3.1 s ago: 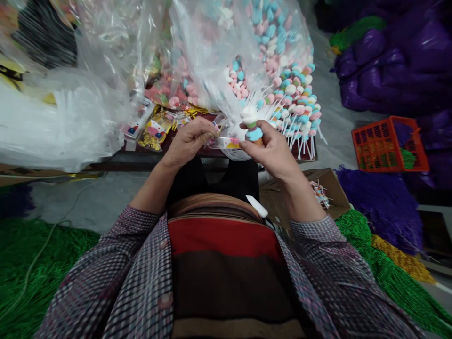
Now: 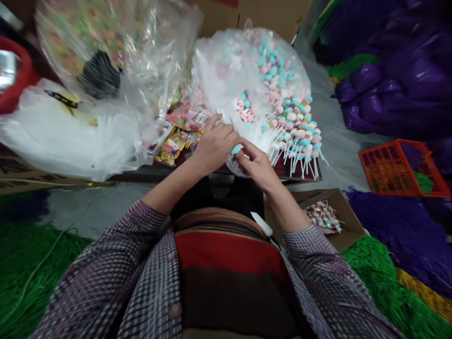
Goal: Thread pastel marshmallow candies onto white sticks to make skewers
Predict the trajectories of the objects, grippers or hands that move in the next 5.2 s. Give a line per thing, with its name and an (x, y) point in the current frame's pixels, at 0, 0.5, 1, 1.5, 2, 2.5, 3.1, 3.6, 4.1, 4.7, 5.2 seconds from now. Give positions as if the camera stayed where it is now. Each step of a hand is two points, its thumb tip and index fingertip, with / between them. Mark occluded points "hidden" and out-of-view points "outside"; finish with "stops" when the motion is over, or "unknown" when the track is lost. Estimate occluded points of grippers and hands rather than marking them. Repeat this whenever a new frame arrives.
pastel marshmallow skewer: (236, 150) (238, 137) (224, 144) (220, 139) (225, 141) (224, 140) (219, 142) (222, 135) (220, 142) (223, 137) (238, 121)
clear printed candy wrapper: (229, 140) (220, 97) (209, 115) (207, 119) (208, 108) (206, 111) (207, 121) (214, 119) (214, 131) (221, 132) (237, 117)
left hand: (243, 138)/(237, 142) (227, 103)/(226, 93) (222, 111)/(220, 119) (187, 79)/(209, 79) (213, 96)/(222, 109) (218, 96)/(219, 98) (202, 97)/(219, 111) (231, 120)/(233, 132) (211, 100)/(222, 108) (236, 124)/(236, 138) (244, 149)/(245, 141)
right hand: (232, 155)/(226, 141) (237, 143)/(235, 130) (232, 172)/(229, 166) (234, 171)/(227, 171) (243, 166)/(238, 174) (239, 165)/(235, 170) (235, 167)/(229, 177) (235, 162)/(228, 173) (237, 165)/(233, 164) (231, 157)/(228, 170) (240, 151)/(231, 159)

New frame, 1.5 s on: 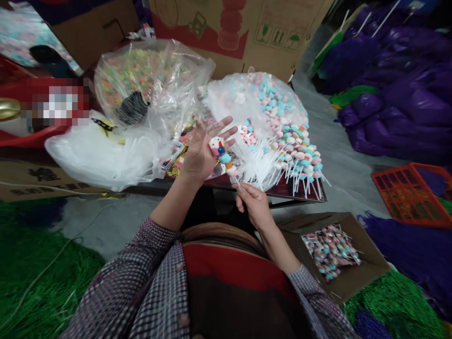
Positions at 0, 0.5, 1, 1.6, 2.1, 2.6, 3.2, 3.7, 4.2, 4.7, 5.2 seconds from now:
pastel marshmallow skewer: (225, 158) (229, 160) (229, 159) (224, 160) (227, 154) (225, 161) (227, 156) (241, 143) (237, 142) (243, 151) (244, 154)
clear printed candy wrapper: (215, 141) (216, 132) (214, 135) (214, 143) (220, 142) (220, 151) (226, 152) (240, 140) (238, 141) (243, 148) (245, 152)
left hand: (201, 112)/(218, 111) (221, 123)/(228, 134) (225, 124)/(226, 125) (212, 124)/(225, 135) (235, 143)/(236, 152) (219, 126)/(228, 133) (238, 147)/(239, 157) (246, 168)/(247, 161) (240, 161)/(236, 161) (239, 167)/(236, 164) (240, 169)/(235, 168)
right hand: (237, 187)/(230, 186) (246, 182)/(241, 190) (241, 182)/(238, 186) (237, 183)/(233, 192) (237, 179)/(231, 188) (240, 182)/(237, 180) (234, 174)/(232, 186) (242, 169)/(235, 175) (250, 164)/(248, 160) (246, 164)/(239, 165) (246, 169)/(241, 169)

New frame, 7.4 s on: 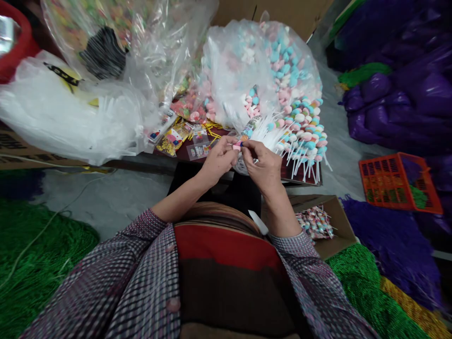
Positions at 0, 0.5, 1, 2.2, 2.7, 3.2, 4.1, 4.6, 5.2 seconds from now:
pastel marshmallow skewer: (247, 133) (246, 135) (245, 136) (248, 141) (244, 132) (241, 133) (245, 144) (247, 141) (246, 145)
clear printed candy wrapper: (247, 133) (246, 135) (245, 136) (248, 141) (244, 132) (241, 133) (245, 144) (247, 141) (246, 145)
right hand: (244, 148)/(238, 145) (242, 148)/(240, 147) (240, 149)/(236, 145) (244, 157)/(242, 157) (243, 156)/(243, 155) (246, 151)/(242, 153) (246, 150)/(246, 146) (246, 153)/(242, 152) (247, 149)/(246, 148)

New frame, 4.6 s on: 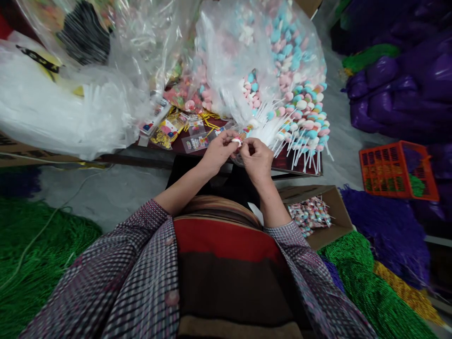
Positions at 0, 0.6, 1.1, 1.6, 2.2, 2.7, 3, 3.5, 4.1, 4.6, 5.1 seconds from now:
pastel marshmallow skewer: (245, 132) (245, 136) (247, 135) (247, 136) (251, 135) (251, 139) (252, 139) (250, 132) (250, 135) (251, 137) (257, 137)
clear printed candy wrapper: (245, 132) (245, 136) (247, 135) (247, 136) (251, 135) (251, 139) (252, 139) (250, 132) (250, 135) (251, 137) (257, 137)
left hand: (238, 143)/(237, 138) (235, 142)/(235, 140) (238, 143)/(237, 141) (238, 144)/(238, 143) (241, 142)/(238, 139) (241, 145)/(240, 143) (243, 145)/(247, 140) (244, 145)/(243, 141) (240, 146)/(242, 141) (249, 149)/(245, 144) (250, 143)/(242, 143)
right hand: (244, 144)/(240, 143) (245, 140)/(244, 139) (244, 144)/(240, 143) (245, 144)/(242, 145) (248, 145)/(244, 145) (244, 145)/(247, 151) (244, 142)/(248, 149) (250, 146)/(246, 148) (247, 151)/(244, 152) (251, 150)/(249, 152) (241, 153)/(240, 157)

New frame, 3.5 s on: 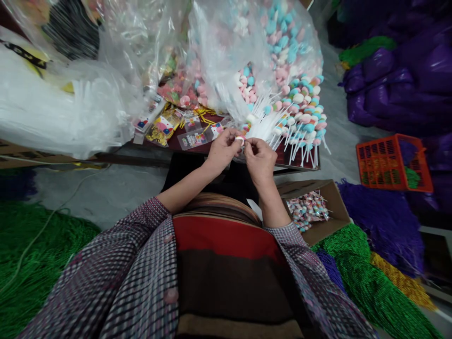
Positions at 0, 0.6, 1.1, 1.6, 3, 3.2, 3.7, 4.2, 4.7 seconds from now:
pastel marshmallow skewer: (246, 127) (247, 130) (248, 133) (253, 132) (265, 135) (263, 134) (266, 123) (234, 133) (231, 137)
clear printed candy wrapper: (246, 127) (247, 130) (248, 133) (253, 132) (265, 133) (263, 132) (266, 121) (234, 132) (231, 136)
left hand: (241, 140)/(240, 136) (237, 142)/(239, 137) (246, 144)/(242, 139) (247, 138)/(238, 138) (254, 147)/(254, 150) (254, 149)/(254, 151) (254, 146)/(249, 148) (238, 107)/(245, 111) (231, 107)/(242, 118)
right hand: (247, 141)/(243, 144) (244, 146)/(241, 148) (248, 145)/(246, 147) (238, 149)/(237, 153) (258, 148)/(253, 153) (263, 150)/(255, 153) (261, 146)/(261, 146) (248, 152)/(242, 150) (251, 154)/(243, 152)

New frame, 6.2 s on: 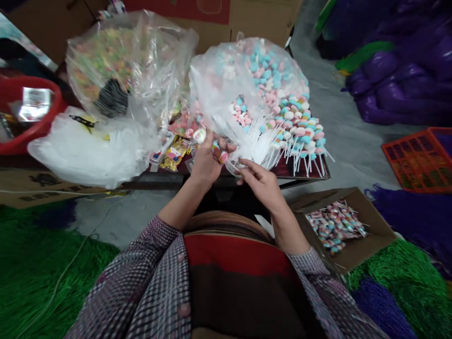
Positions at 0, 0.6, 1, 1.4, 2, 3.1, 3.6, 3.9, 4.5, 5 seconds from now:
pastel marshmallow skewer: (215, 147) (239, 133) (235, 139) (233, 156) (231, 154) (230, 154) (217, 150) (216, 146) (217, 151) (203, 144)
clear printed candy wrapper: (214, 146) (238, 132) (235, 138) (233, 156) (231, 153) (229, 154) (217, 150) (216, 146) (217, 151) (203, 144)
left hand: (212, 123)/(224, 141) (245, 156)/(233, 149) (237, 154)/(234, 159) (236, 160)/(232, 166) (236, 162)/(232, 168) (232, 158)/(229, 167) (218, 142)/(227, 143) (218, 143)/(223, 138) (217, 144)/(227, 145) (200, 139)/(208, 126)
right hand: (235, 171)/(231, 165) (243, 165)/(234, 164) (244, 169)/(237, 159) (252, 167)/(245, 159) (231, 160)/(229, 159) (232, 158)/(232, 155) (239, 159)/(236, 160) (236, 163)/(232, 163) (223, 180)/(220, 171) (233, 173)/(235, 173)

